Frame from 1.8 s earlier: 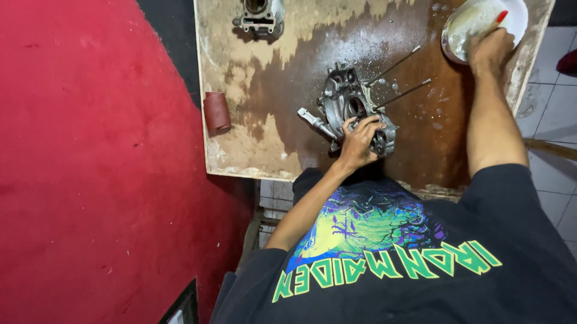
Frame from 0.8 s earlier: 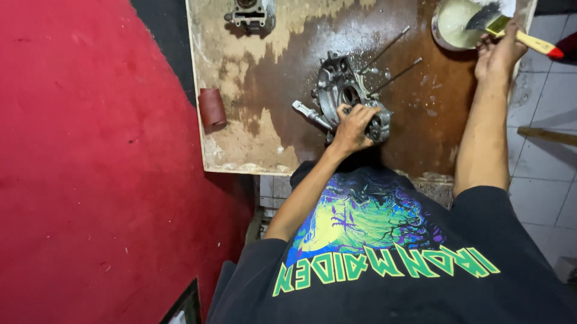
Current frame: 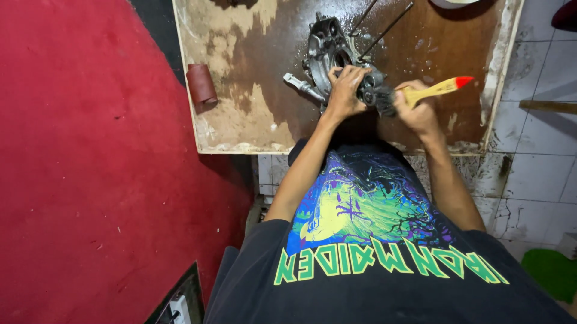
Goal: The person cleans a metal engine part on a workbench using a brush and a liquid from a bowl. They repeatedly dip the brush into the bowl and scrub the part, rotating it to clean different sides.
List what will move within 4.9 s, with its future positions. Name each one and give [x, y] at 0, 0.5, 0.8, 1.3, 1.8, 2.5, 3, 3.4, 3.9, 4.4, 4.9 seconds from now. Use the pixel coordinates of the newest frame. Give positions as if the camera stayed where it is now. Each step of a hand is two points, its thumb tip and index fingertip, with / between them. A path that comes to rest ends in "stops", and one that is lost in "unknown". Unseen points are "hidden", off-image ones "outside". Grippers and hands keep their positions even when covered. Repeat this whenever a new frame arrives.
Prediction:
metal engine crankcase with long studs: [339, 63] [336, 65] [340, 62] [341, 59] [339, 58] [338, 59] [340, 64] [338, 74] stops
paintbrush with red-tipped yellow handle: [424, 93] [420, 92] [424, 64] [425, 78] [414, 113] [408, 112] [409, 106] [417, 109] [398, 66] [401, 70] [406, 71]
left hand: [365, 105]/[369, 70] [367, 103]/[367, 69] [366, 104]/[369, 69] [372, 101]/[372, 66] [365, 101]/[371, 66] [363, 105]/[370, 69] [360, 109]/[371, 79] [355, 123]/[365, 97] [363, 125]/[365, 102] [366, 134]/[360, 103] [365, 128]/[370, 104]
right hand: [401, 91]/[402, 87] [392, 92]/[392, 91] [396, 54]/[394, 56] [399, 76]/[399, 73] [390, 105]/[391, 103] [386, 102]/[386, 100] [388, 89]/[389, 86] [399, 98]/[398, 97] [379, 79]/[383, 83] [382, 86]/[387, 86] [383, 68]/[382, 71]

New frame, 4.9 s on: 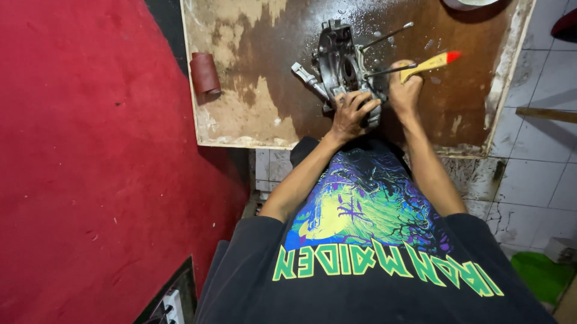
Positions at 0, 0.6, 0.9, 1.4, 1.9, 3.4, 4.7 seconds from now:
paintbrush with red-tipped yellow handle: [417, 69] [413, 67] [404, 80] [414, 82] [379, 94] [414, 85] [410, 67]
left hand: [371, 125]/[378, 101] [372, 126]/[378, 104] [376, 132]/[380, 108] [373, 126]/[377, 106] [371, 118]/[371, 107] [364, 113]/[356, 94] [344, 103]/[326, 75]
right hand: [393, 65]/[392, 68] [390, 81]/[392, 83] [381, 89]/[382, 88] [388, 88]/[387, 92] [368, 91]/[367, 78] [398, 88]/[393, 89] [392, 64]/[385, 71]

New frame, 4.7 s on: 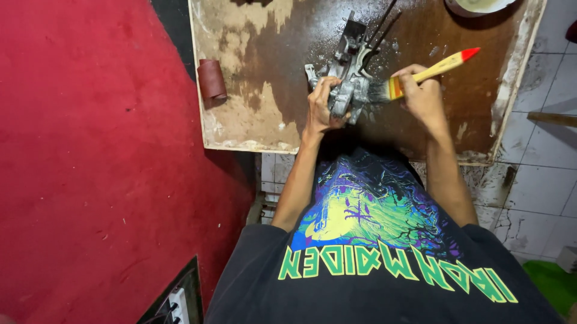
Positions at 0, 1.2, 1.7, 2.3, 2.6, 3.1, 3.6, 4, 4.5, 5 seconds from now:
metal engine crankcase with long studs: [348, 75] [346, 66] [347, 64] [347, 66] [342, 66] [339, 63] [340, 74] [340, 73] [335, 75] [330, 78]
paintbrush with red-tipped yellow handle: [422, 76] [376, 77] [375, 87] [386, 76] [379, 60] [350, 84] [397, 76] [401, 56] [391, 93] [363, 88]
left hand: [355, 110]/[337, 82] [349, 69]/[332, 54] [341, 69]/[331, 52] [344, 74]/[330, 55] [335, 70]/[329, 57] [332, 72]/[325, 57] [329, 83]/[319, 65] [327, 82]/[320, 71] [312, 86]/[301, 73] [311, 94]/[301, 80]
right hand: [403, 72]/[396, 79] [354, 68]/[355, 63] [349, 100]/[351, 93] [364, 70]/[365, 65] [356, 58]/[358, 50] [333, 86]/[342, 84] [371, 62]/[370, 57] [371, 52]/[368, 48] [364, 83]/[364, 81] [339, 97]/[343, 96]

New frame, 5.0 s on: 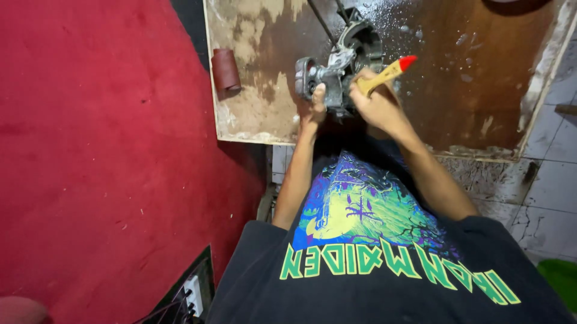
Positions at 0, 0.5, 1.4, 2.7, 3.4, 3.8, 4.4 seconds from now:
paintbrush with red-tipped yellow handle: [378, 79] [374, 77] [377, 81] [406, 84] [469, 61] outside outside
left hand: [322, 84]/[313, 70] [322, 88]/[318, 74] [318, 91]/[314, 76] [309, 94]/[303, 78] [305, 90]/[301, 74] [312, 90]/[308, 71] [313, 87]/[311, 68]
right hand: [352, 88]/[356, 87] [348, 82]/[354, 82] [351, 91]/[353, 84] [372, 81]/[376, 72] [444, 58]/[441, 58] outside outside

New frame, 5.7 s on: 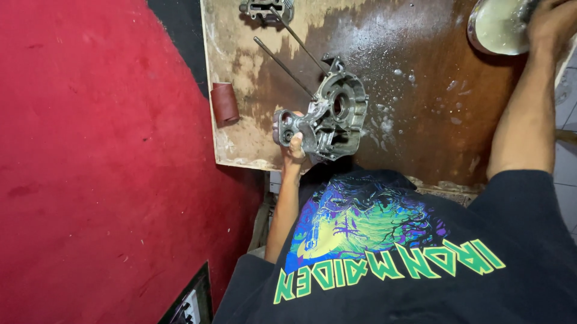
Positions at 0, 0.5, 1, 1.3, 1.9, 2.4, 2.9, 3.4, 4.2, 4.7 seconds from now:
metal engine crankcase with long studs: [330, 113] [327, 112] [325, 120] [323, 118] [324, 120] [323, 118] [324, 121] [323, 123] stops
paintbrush with red-tipped yellow handle: [529, 10] [539, 20] [540, 40] [536, 44] [499, 73] [358, 113] [357, 112] [353, 107] [362, 102] [360, 110]
right hand: outside [527, 23]/[545, 11] [541, 33]/[555, 22] [532, 39]/[544, 29] [489, 66]/[504, 56] [354, 116]/[350, 102] [351, 119]/[350, 106] [346, 108]/[347, 96] [350, 118]/[353, 115] [351, 120]/[355, 120]

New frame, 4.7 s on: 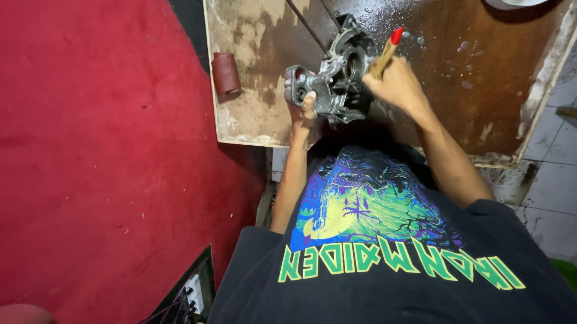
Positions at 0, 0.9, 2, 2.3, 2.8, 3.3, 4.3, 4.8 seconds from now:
paintbrush with red-tipped yellow handle: [380, 63] [397, 65] [372, 58] [375, 60] [386, 65] [380, 66] [373, 74] [400, 36]
left hand: [313, 93]/[309, 76] [302, 89]/[301, 70] [297, 90]/[299, 72] [300, 85]/[299, 69] [296, 84]/[297, 68] [295, 81]/[294, 67] stops
right hand: [371, 75]/[374, 75] [376, 64]/[374, 62] [348, 66]/[347, 62] [348, 68]/[345, 67] [359, 74]/[356, 68] [349, 72]/[348, 61] [352, 82]/[349, 75] [382, 33]/[372, 36]

